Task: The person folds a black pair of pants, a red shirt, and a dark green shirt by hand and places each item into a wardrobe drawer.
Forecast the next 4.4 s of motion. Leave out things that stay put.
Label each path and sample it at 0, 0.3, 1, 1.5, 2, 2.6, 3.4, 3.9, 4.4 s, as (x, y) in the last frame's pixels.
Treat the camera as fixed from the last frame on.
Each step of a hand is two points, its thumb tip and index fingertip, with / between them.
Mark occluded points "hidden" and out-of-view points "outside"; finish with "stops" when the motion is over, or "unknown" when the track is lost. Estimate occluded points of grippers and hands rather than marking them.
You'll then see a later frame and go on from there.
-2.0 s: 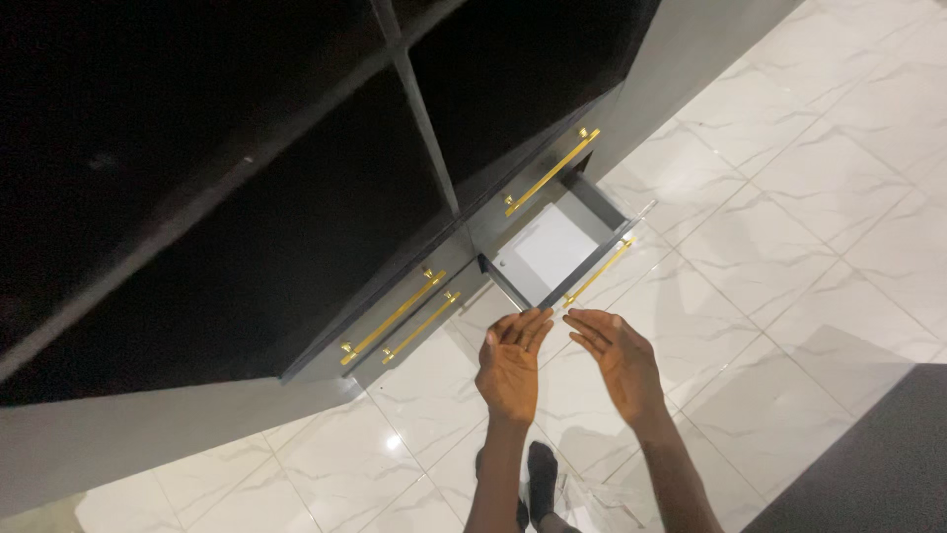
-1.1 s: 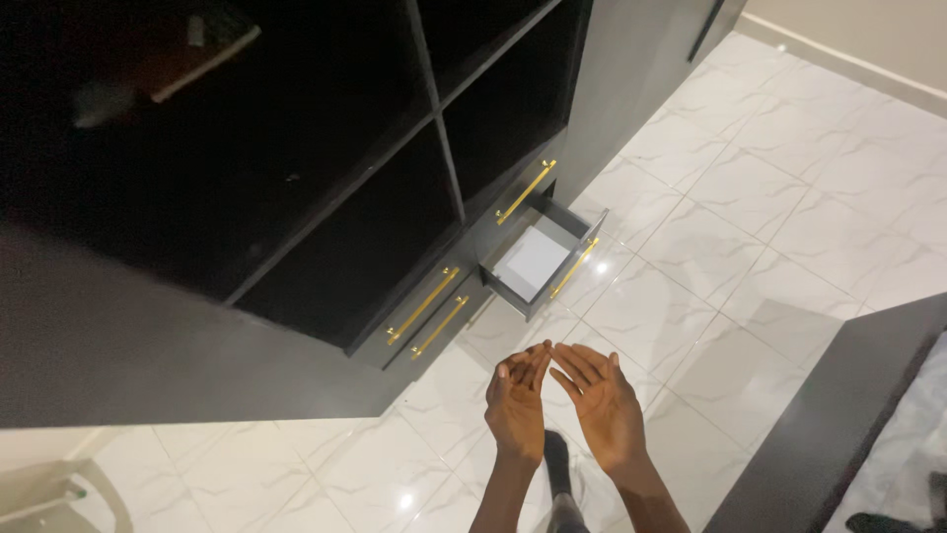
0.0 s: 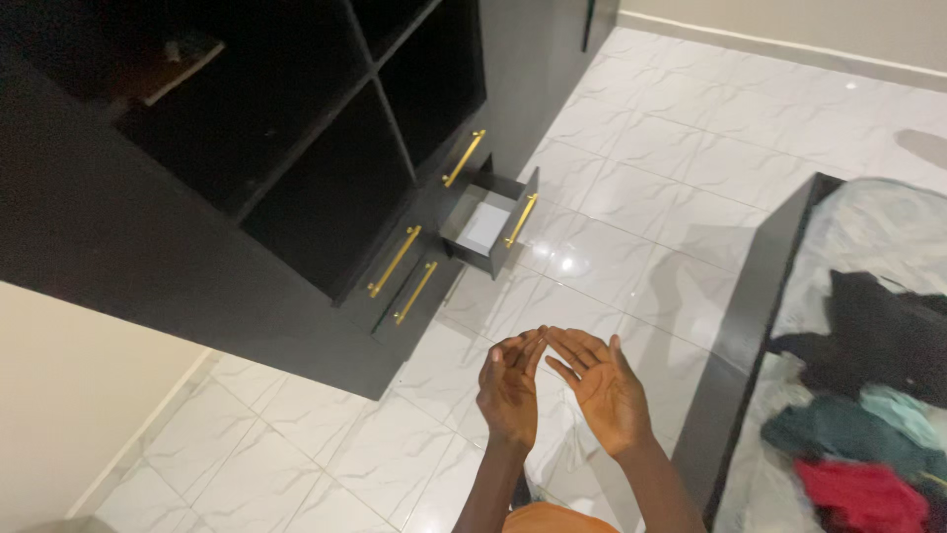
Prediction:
left hand: (493, 350)/(515, 339) (517, 414)/(540, 399) outside/(563, 517) outside outside outside outside outside outside
right hand: (618, 334)/(563, 332) (647, 398)/(584, 388) outside/(612, 509) outside outside outside outside outside outside

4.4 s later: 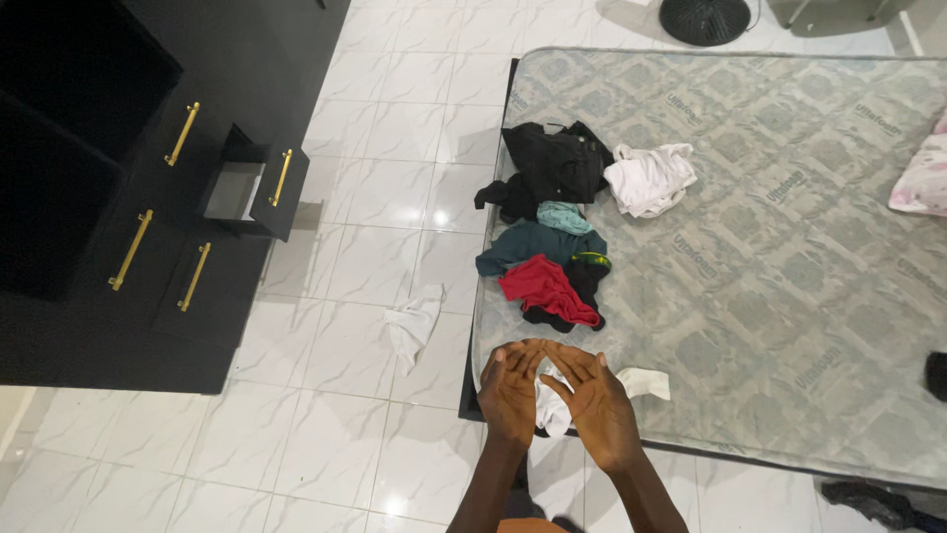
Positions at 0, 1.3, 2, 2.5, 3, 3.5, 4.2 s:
red shirt: (547, 290) (547, 290) (547, 290) (547, 290) (522, 241) (524, 223) (526, 234)
left hand: (497, 356)/(517, 347) (500, 273)/(514, 259) (487, 257)/(494, 255) (516, 280)/(510, 271) (515, 288)/(510, 280) (516, 251)/(513, 252) (470, 213)/(469, 214)
right hand: (606, 359)/(561, 348) (623, 236)/(593, 240) (573, 253)/(566, 259) (557, 286)/(559, 275) (559, 292)/(560, 284) (542, 280)/(552, 267) (550, 275)/(562, 276)

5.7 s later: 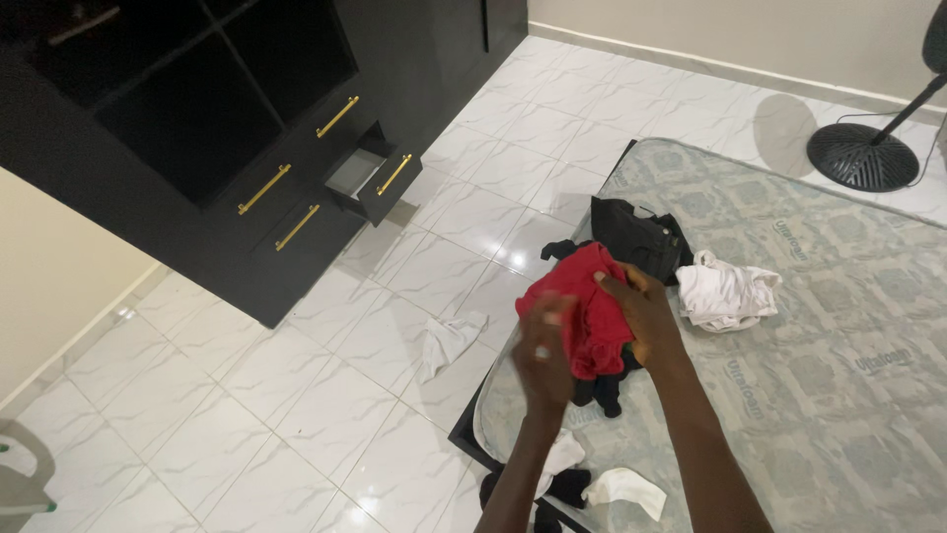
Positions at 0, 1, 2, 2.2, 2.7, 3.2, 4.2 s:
red shirt: (582, 306) (523, 367) (388, 384) (362, 374) (334, 315) (332, 245) (348, 154)
left hand: (561, 314)/(562, 292) (479, 350)/(515, 325) (361, 375)/(384, 354) (335, 366)/(363, 344) (289, 350)/(323, 325) (318, 279)/(320, 262) (332, 184)/(334, 178)
right hand: (601, 278)/(598, 267) (534, 338)/(522, 332) (405, 348)/(401, 340) (385, 337)/(386, 329) (367, 294)/(369, 280) (362, 228)/(363, 224) (371, 144)/(376, 145)

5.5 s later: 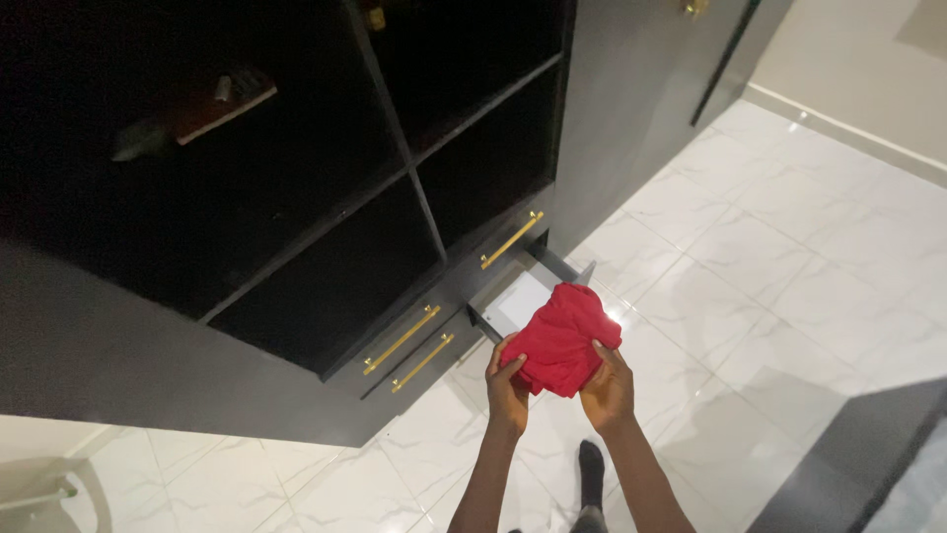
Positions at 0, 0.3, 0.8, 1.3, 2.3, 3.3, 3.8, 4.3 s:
red shirt: (562, 341) (572, 295) (572, 267) (561, 266) (535, 277) (513, 298) (498, 295) (477, 295)
left hand: (524, 355)/(518, 331) (535, 321)/(526, 302) (540, 300)/(529, 288) (536, 301)/(524, 287) (516, 305)/(505, 293) (493, 319)/(485, 312) (481, 322)/(472, 316) (479, 323)/(474, 315)
right hand: (598, 342)/(591, 321) (602, 296)/(591, 279) (598, 266)/(577, 260) (584, 268)/(569, 262) (558, 277)/(545, 272) (530, 296)/(526, 294) (508, 292)/(503, 287) (500, 298)/(487, 303)

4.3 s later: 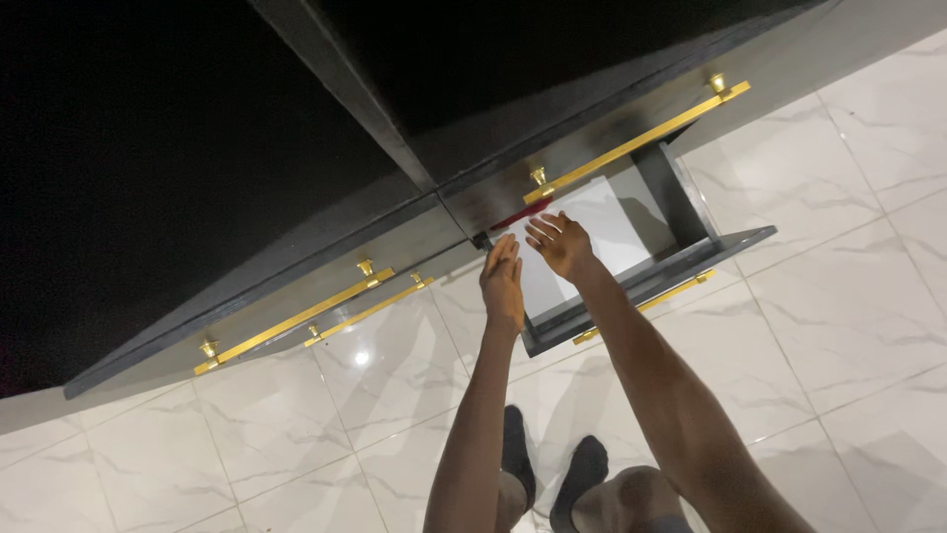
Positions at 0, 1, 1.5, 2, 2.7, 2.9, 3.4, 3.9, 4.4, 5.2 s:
left hand: (509, 257)/(507, 236) (551, 302)/(564, 254) (613, 389)/(647, 303) (633, 506)/(699, 393) outside outside outside outside unknown
right hand: (564, 212)/(539, 212) (719, 278)/(656, 250) outside/(828, 304) outside outside unknown

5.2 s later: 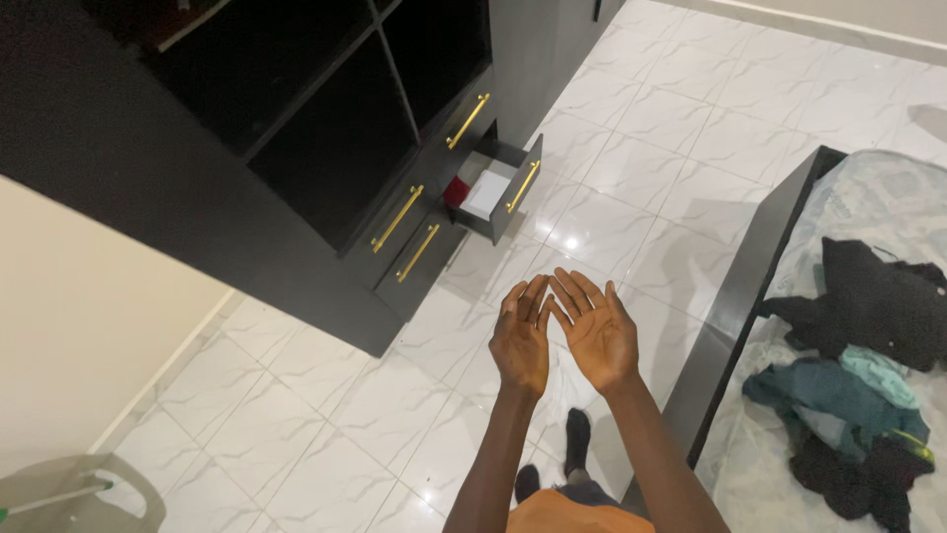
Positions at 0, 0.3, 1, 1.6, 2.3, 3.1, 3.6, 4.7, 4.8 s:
left hand: (509, 305)/(526, 282) (494, 338)/(513, 312) (510, 380)/(526, 349) (556, 464)/(575, 427) outside/(593, 497) outside outside outside outside
right hand: (614, 283)/(571, 273) (602, 319)/(560, 304) (625, 363)/(580, 344) (676, 431)/(627, 410) (708, 513)/(651, 482) outside outside outside outside

